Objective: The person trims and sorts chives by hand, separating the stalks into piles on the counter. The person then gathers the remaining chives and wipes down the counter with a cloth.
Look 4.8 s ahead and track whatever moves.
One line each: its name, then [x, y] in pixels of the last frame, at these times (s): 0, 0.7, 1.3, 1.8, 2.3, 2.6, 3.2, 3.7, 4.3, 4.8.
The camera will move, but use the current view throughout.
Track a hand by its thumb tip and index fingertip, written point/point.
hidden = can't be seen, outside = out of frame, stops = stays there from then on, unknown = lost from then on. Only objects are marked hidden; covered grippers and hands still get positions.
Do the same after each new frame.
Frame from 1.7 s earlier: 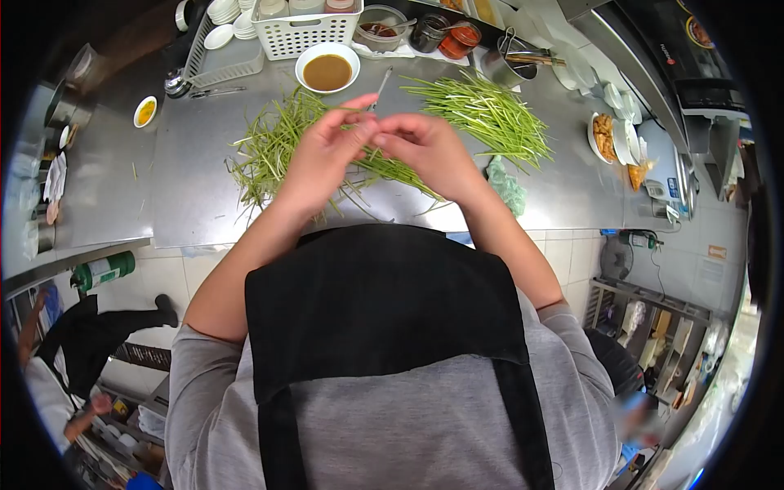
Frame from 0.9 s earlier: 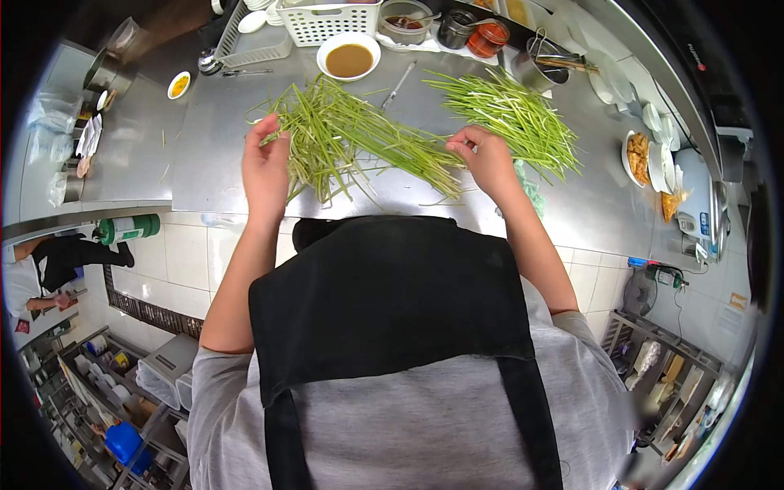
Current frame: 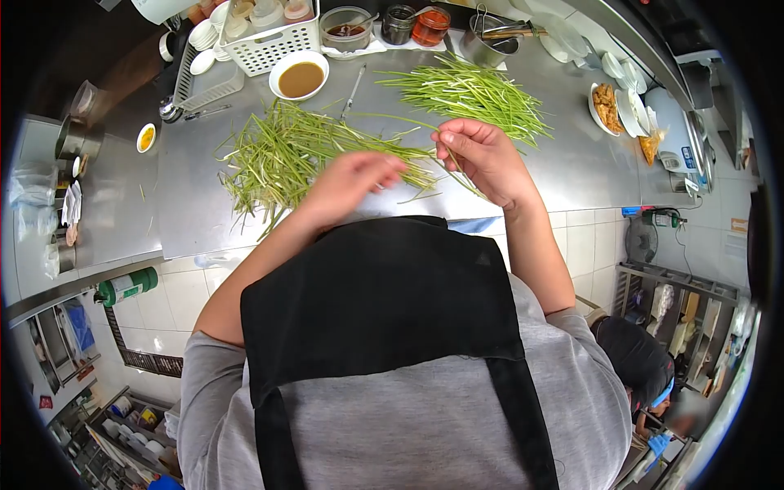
green chive stalk: [439, 132] [399, 148] [406, 130] [348, 86] [305, 108] [236, 148] [388, 105] hidden hidden hidden
left hand: [383, 156]/[393, 153] [358, 112]/[371, 109] [232, 128]/[247, 121] [326, 147]/[336, 149] [272, 173]/[283, 178] [224, 141]/[246, 133] [230, 132]/[250, 120] [227, 108]/[279, 85] [273, 132]/[303, 117] [244, 164]/[228, 160]
right hand: [447, 134]/[435, 136] [408, 159]/[400, 150] [421, 125]/[413, 124] [326, 129]/[327, 129] [354, 71]/[349, 71] [316, 107]/[310, 106] [425, 110]/[423, 101] [322, 166]/[324, 156] [345, 90]/[333, 82] [285, 137]/[271, 130]

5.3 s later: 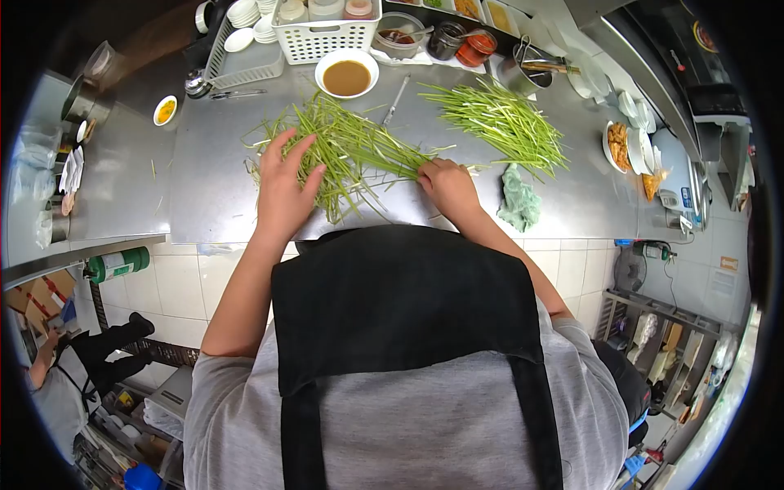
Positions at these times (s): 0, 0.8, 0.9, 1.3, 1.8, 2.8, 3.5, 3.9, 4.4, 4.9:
green chive stalk: hidden [405, 163] [404, 148] [479, 132] [515, 120] [346, 150] [353, 146] [367, 156] [385, 168] [386, 177]
left hand: [316, 167]/[313, 139] [395, 161]/[403, 162] [388, 155]/[396, 154] [372, 170]/[378, 172] [369, 191]/[369, 152] [276, 114]/[286, 111] [302, 117]/[310, 113] [289, 124]/[281, 95] [227, 150]/[233, 134] [326, 167]/[330, 157]
right hand: [423, 181]/[427, 175] [414, 161]/[412, 162] [420, 154]/[415, 158] [480, 132]/[471, 135] [516, 124]/[506, 124] [374, 169]/[375, 172] [391, 176]/[392, 178] [391, 181]/[394, 183] [410, 190]/[411, 190] [413, 194]/[414, 195]

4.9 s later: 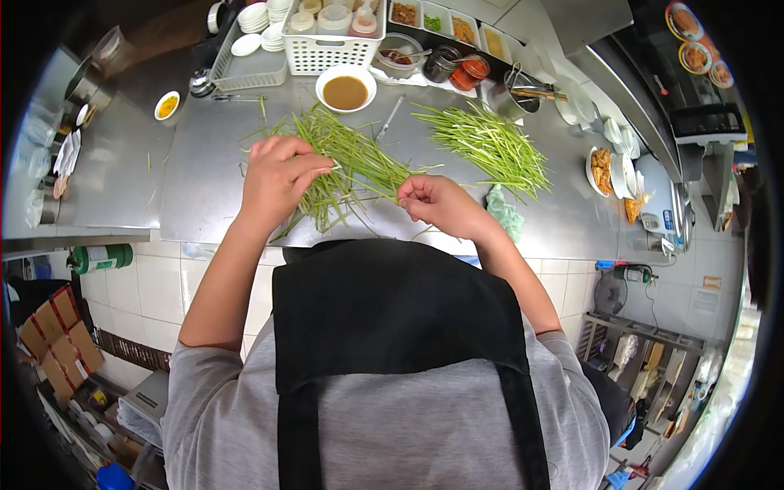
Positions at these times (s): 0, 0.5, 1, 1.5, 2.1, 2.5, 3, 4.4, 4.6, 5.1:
green chive stalk: [377, 189] [479, 147] hidden hidden hidden hidden hidden hidden hidden hidden
green chive stalk: hidden hidden hidden [367, 175] [364, 156] [288, 167] [266, 190] [306, 189] [367, 175] hidden
left hand: [321, 174]/[327, 165] [276, 147]/[280, 132] [285, 175]/[281, 147] [357, 171]/[362, 166] [338, 164]/[345, 165] [288, 164]/[291, 168] [285, 200]/[286, 201] [292, 189]/[293, 192] [297, 185]/[299, 186] [316, 189]/[309, 185]
right hand: [402, 207]/[402, 207] [494, 160]/[490, 154] [390, 186]/[400, 182] [377, 190]/[380, 188] [388, 149]/[383, 153] [346, 165]/[344, 166] [286, 194]/[268, 186] [322, 202]/[321, 196] [389, 175]/[384, 176] [422, 184]/[419, 181]

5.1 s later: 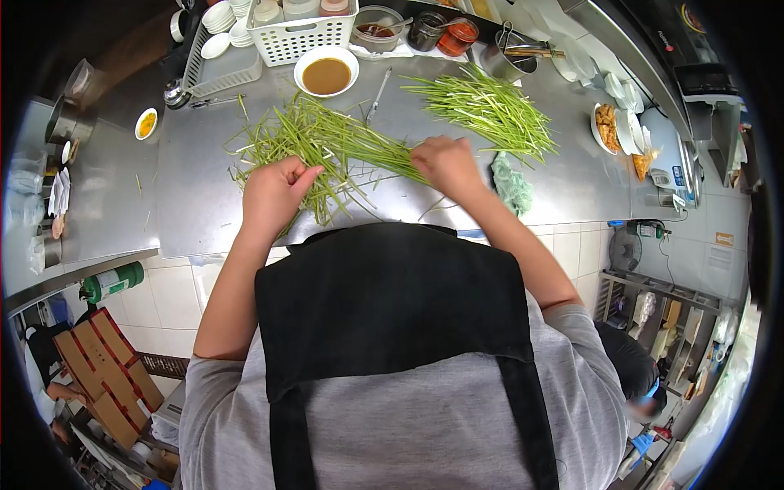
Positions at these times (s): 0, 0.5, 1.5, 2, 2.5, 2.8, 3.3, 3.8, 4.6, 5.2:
long green chive stalk: hidden [392, 113] [332, 122] [261, 131] [215, 145] [224, 142] [201, 153] [169, 161] [160, 172] [274, 142]
left hand: [309, 184]/[301, 180] [339, 172]/[338, 154] [315, 122]/[315, 104] [251, 116]/[272, 96] [224, 139]/[248, 146] [238, 155]/[252, 172] [216, 154]/[227, 172] [173, 149]/[190, 156] [161, 161]/[176, 164] [301, 164]/[321, 160]
right hand: [421, 161]/[418, 158] [412, 143]/[411, 143] [399, 100]/[392, 103] [385, 118]/[378, 121] [305, 161]/[300, 155] [285, 116]/[268, 108] [247, 117]/[239, 111] [244, 201]/[247, 189] [303, 156]/[295, 143] [315, 195]/[317, 191]

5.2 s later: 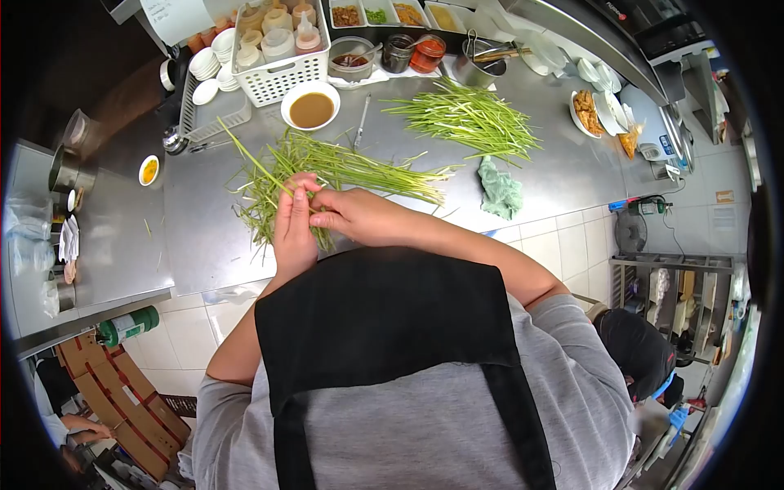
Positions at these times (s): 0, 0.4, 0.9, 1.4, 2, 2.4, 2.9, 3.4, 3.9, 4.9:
long green chive stalk: [270, 175] [388, 154] hidden hidden hidden hidden hidden hidden hidden hidden
green chive stalk: hidden hidden hidden [402, 174] [390, 168] [354, 141] [320, 149] [265, 168] [214, 215] [491, 105]
left hand: [296, 191]/[313, 186] [308, 172]/[323, 167] [249, 183]/[257, 170] [317, 182]/[325, 176] [390, 169]/[399, 168] [371, 164]/[382, 167] [329, 187]/[339, 191] [271, 220]/[284, 226] [214, 215]/[225, 207] [234, 195]/[240, 169]
right hand: [311, 218]/[314, 215] [410, 160]/[407, 155] [427, 185]/[428, 178] [421, 178]/[419, 175] [402, 182]/[396, 180] [392, 163]/[392, 152] [358, 140]/[353, 139] [281, 174]/[271, 172] [281, 195]/[276, 179] [511, 119]/[517, 99]

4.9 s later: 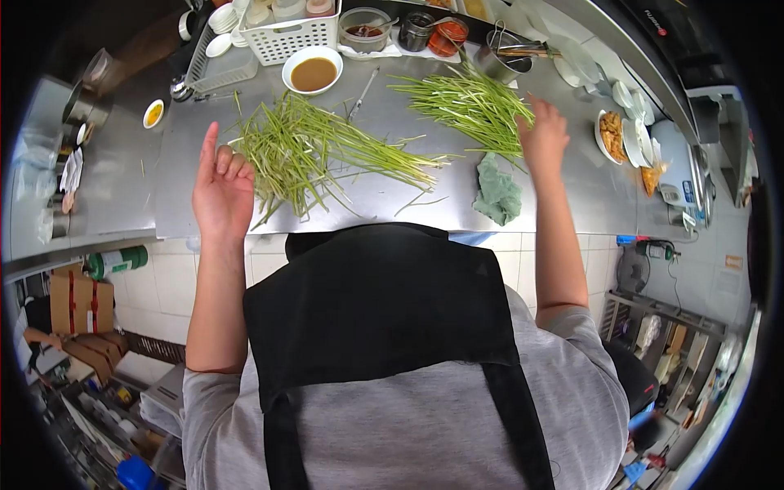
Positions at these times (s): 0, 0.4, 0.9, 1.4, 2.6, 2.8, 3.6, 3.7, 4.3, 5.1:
green chive stalk: hidden hidden [380, 146] [304, 133] [244, 153] [327, 142] hidden hidden hidden hidden
green chive stalk: hidden hidden hidden hidden hidden hidden hidden hidden [363, 135] [302, 151]
left hand: [205, 145]/[218, 122] [252, 188]/[254, 168] [371, 130]/[385, 127] [283, 111]/[307, 102] [222, 136]/[234, 119] [238, 125]/[250, 105] [304, 198]/[289, 152] [306, 197]/[291, 150] [350, 201]/[355, 187] [295, 136]/[311, 136]
right hand: [522, 117]/[532, 97] [404, 174]/[406, 170] [398, 167]/[393, 170] [361, 179]/[361, 180] [262, 177]/[261, 170] [348, 142]/[342, 143] [384, 171]/[385, 168] [383, 167]/[384, 164] [380, 137]/[372, 132] [331, 142]/[326, 129]

